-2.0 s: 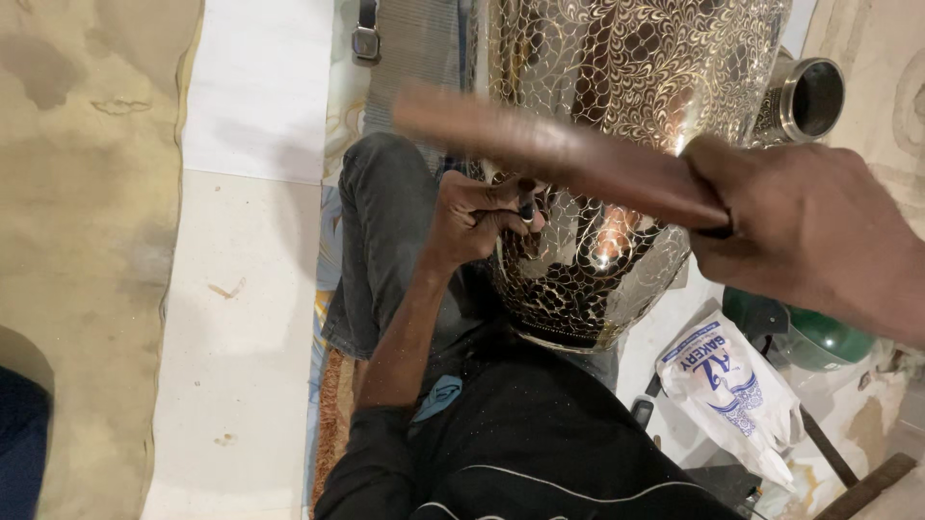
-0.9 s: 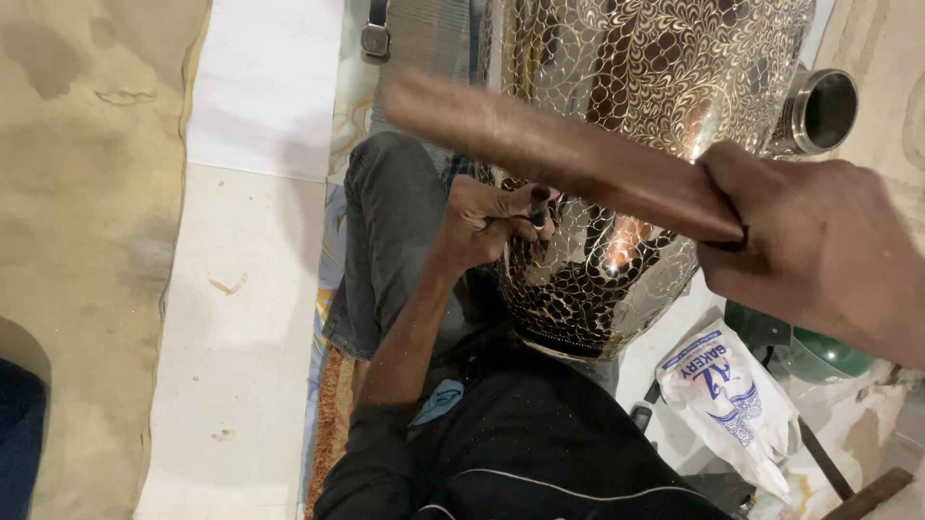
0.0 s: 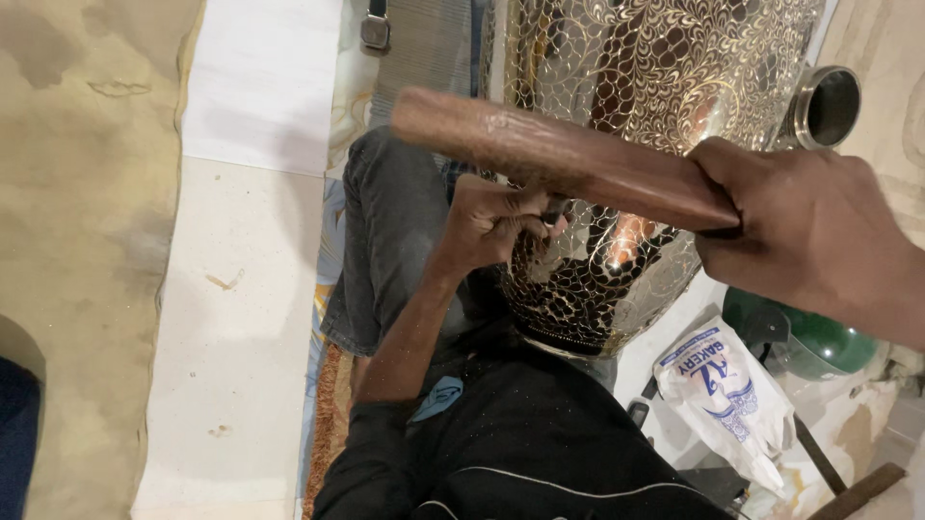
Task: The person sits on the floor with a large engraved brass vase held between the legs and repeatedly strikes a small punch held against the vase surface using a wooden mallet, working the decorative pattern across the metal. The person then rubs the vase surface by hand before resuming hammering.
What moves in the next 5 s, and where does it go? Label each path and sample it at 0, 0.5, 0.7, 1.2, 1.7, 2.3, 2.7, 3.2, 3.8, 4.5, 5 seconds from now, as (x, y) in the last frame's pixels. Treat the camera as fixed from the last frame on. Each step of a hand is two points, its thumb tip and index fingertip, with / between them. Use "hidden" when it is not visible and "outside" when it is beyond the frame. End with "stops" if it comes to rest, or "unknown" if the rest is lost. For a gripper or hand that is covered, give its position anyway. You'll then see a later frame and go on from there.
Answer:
wooden mallet stick: (578, 162) (591, 101) (579, 159) (580, 152) (593, 146) (639, 147) (665, 146) (636, 151) (711, 117) (616, 153) (622, 152)
small metal punch: (552, 215) (556, 207) (553, 213) (558, 210) (561, 213) (564, 185) (573, 208) (578, 215) stops
left hand: (535, 198)/(559, 193) (540, 209)/(558, 197) (544, 208)/(556, 199) (541, 208)/(560, 201) (533, 211)/(561, 201) (559, 205)/(574, 187) (563, 215)/(582, 206) (559, 211)/(587, 205) (553, 218)/(573, 228) (556, 214)/(587, 205) (564, 217)/(586, 218)
right hand: (721, 232)/(729, 211) (729, 229)/(736, 202) (728, 234)/(739, 212) (706, 230)/(716, 213) (702, 248)/(720, 218) (671, 269)/(691, 233) (665, 277)/(683, 247) (665, 278)/(685, 233) (725, 264)/(741, 227) (729, 265)/(748, 232) (734, 280)/(752, 239)

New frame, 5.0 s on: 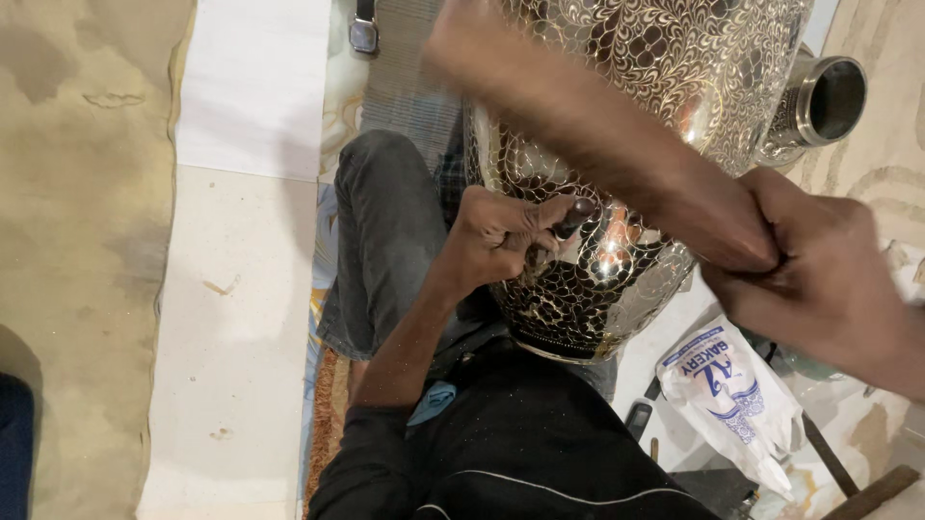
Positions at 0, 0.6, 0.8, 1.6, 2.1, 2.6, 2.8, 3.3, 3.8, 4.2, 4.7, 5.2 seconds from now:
wooden mallet stick: (614, 152) (626, 164) (634, 169) (639, 196) (637, 192) (626, 195) (751, 132) (634, 179) (712, 134) (658, 141) (602, 185) (593, 188)
small metal punch: (572, 220) (576, 223) (580, 224) (574, 230) (578, 229) (582, 229) (596, 224) (580, 220) (591, 224) (583, 214) (570, 221) (569, 222)
left hand: (556, 218)/(576, 219) (542, 221)/(566, 228) (531, 229)/(565, 219) (538, 223)/(567, 225) (532, 219)/(575, 214) (533, 216)/(585, 209) (530, 237)/(553, 242) (539, 213)/(586, 201) (541, 219)/(586, 211) (546, 210)/(579, 209) (554, 208)/(578, 201) (535, 220)/(567, 214)
right hand: (730, 281)/(748, 238) (734, 281)/(749, 236) (736, 289)/(746, 233) (736, 301)/(755, 263) (730, 297)/(753, 259) (723, 294)/(743, 256) (730, 284)/(764, 266) (723, 285)/(742, 246) (719, 271)/(749, 245) (678, 283)/(702, 260) (741, 252)/(742, 221) (726, 257)/(736, 213)

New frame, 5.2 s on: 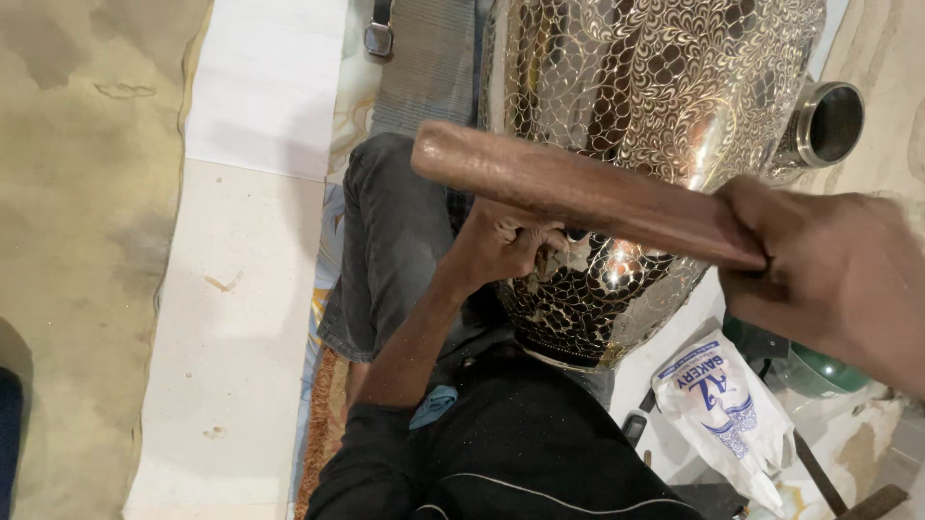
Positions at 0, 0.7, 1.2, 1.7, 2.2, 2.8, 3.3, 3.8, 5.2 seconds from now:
wooden mallet stick: (600, 199) (713, 138) (614, 193) (597, 207) (642, 183) (698, 172) (626, 210) (681, 163) (687, 103)
small metal punch: (575, 233) (586, 223) (581, 231) (579, 238) (588, 234) (601, 233) (589, 239) (557, 182) (575, 209)
left hand: (541, 229)/(573, 225) (557, 216)/(584, 215) (544, 226)/(578, 219) (530, 239)/(578, 235) (535, 238)/(572, 235) (537, 236)/(582, 235) (531, 242)/(576, 235) (553, 217)/(561, 202) (542, 219)/(568, 196)
right hand: (730, 273)/(740, 230) (701, 259)/(729, 247) (733, 291)/(744, 246) (728, 278)/(741, 231) (725, 286)/(741, 240) (721, 294)/(748, 253) (728, 301)/(747, 267) (666, 317)/(689, 303) (718, 240)/(734, 210)

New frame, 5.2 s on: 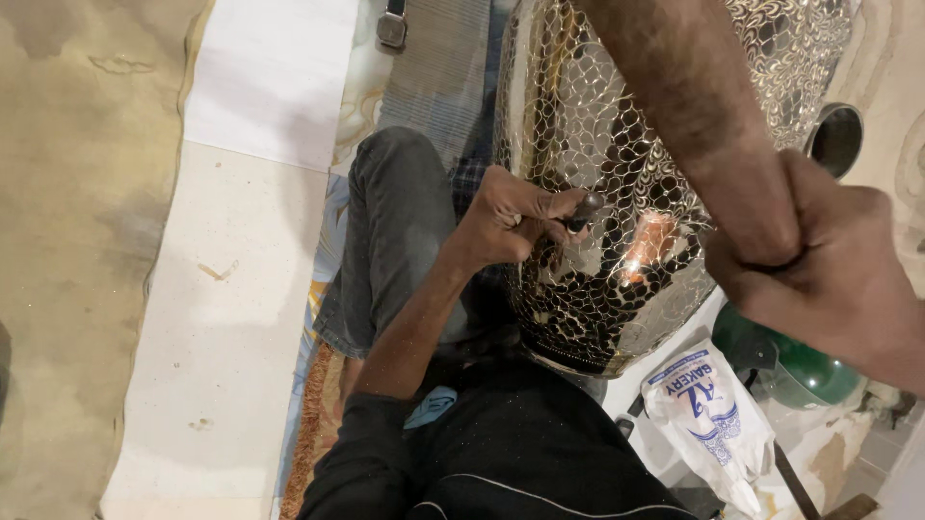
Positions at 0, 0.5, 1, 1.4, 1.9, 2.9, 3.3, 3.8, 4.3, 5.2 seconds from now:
wooden mallet stick: (701, 116) (685, 122) (632, 162) (624, 173) (686, 135) (857, 286) (647, 293) (619, 298) hidden hidden
small metal punch: (582, 215) (583, 216) (585, 216) (586, 221) (594, 225) (397, 183) (311, 195) (298, 235) (401, 211) hidden
large engraved brass vase: (665, 137) (665, 137) (665, 137) (665, 137) (665, 137) (665, 137) (665, 137) (665, 137) (665, 137) (638, 133)
left hand: (547, 222)/(578, 202) (548, 231)/(575, 202) (544, 220)/(581, 207) (548, 220)/(585, 207) (536, 226)/(590, 208) (422, 165)/(392, 122) (339, 190)/(320, 167) (320, 236)/(304, 216) (402, 171)/(424, 158) outside
right hand: (723, 254)/(741, 225) (721, 263)/(741, 234) (718, 264)/(732, 221) (732, 277)/(744, 240) (731, 289)/(744, 238) (758, 274)/(807, 275) (613, 311)/(612, 318) (603, 314)/(621, 306) (711, 247)/(681, 210) (732, 202)/(695, 175)

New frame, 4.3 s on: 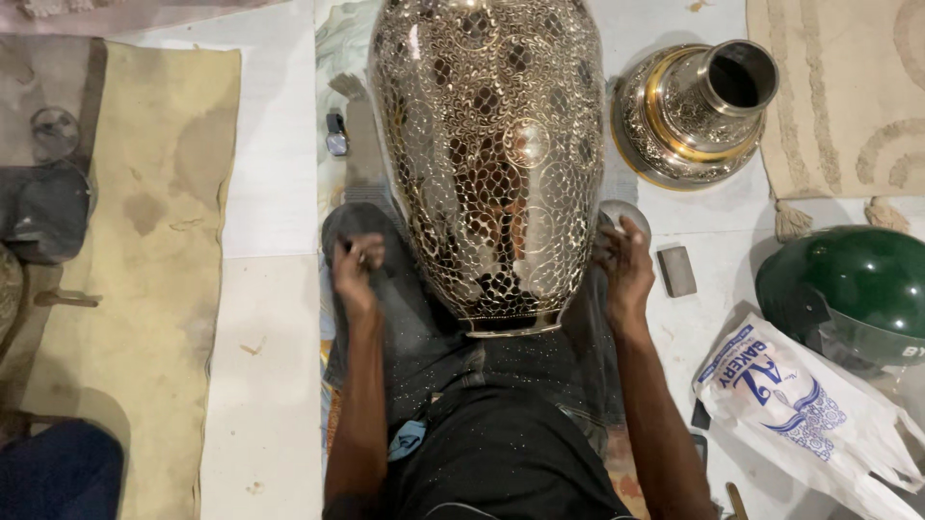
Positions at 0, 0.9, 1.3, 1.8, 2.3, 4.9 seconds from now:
left hand: (350, 226)/(369, 213) (406, 70)/(404, 49) (409, 70)/(417, 50) (407, 57)/(423, 39) (385, 49)/(406, 28) unknown
right hand: (645, 201)/(618, 184) (635, 153)/(594, 146) (610, 200)/(590, 173) (617, 203)/(620, 167) (644, 193)/(606, 162) (651, 185)/(622, 169)

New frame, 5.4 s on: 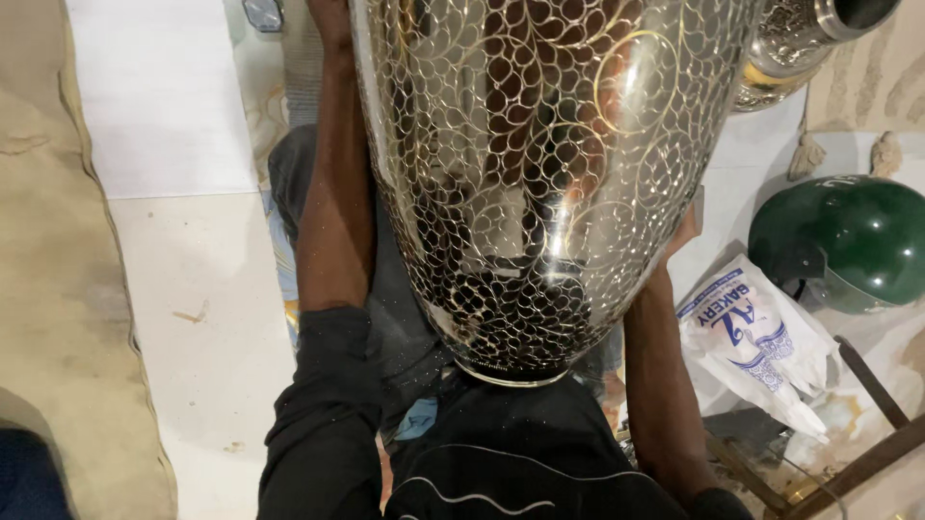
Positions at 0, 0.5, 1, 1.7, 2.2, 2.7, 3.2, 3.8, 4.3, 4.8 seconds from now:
wooden mallet stick: hidden hidden (652, 251) (633, 229) (683, 275) (594, 291) (610, 301) (672, 317) (612, 308) (709, 328)
small metal punch: hidden hidden hidden (298, 321) (561, 293) (552, 306) (583, 319) (569, 315) stops
large engraved brass vase: (546, 101) (546, 111) (542, 170) stops
right hand: (640, 141)/(659, 110) (672, 104)/(645, 86) (647, 175)/(661, 127) (608, 259)/(635, 243) (606, 311)/(620, 290) (566, 324)/(581, 318) (580, 333)/(594, 322) (612, 321)/(627, 335) (605, 323)/(615, 314) (616, 341)/(614, 321)

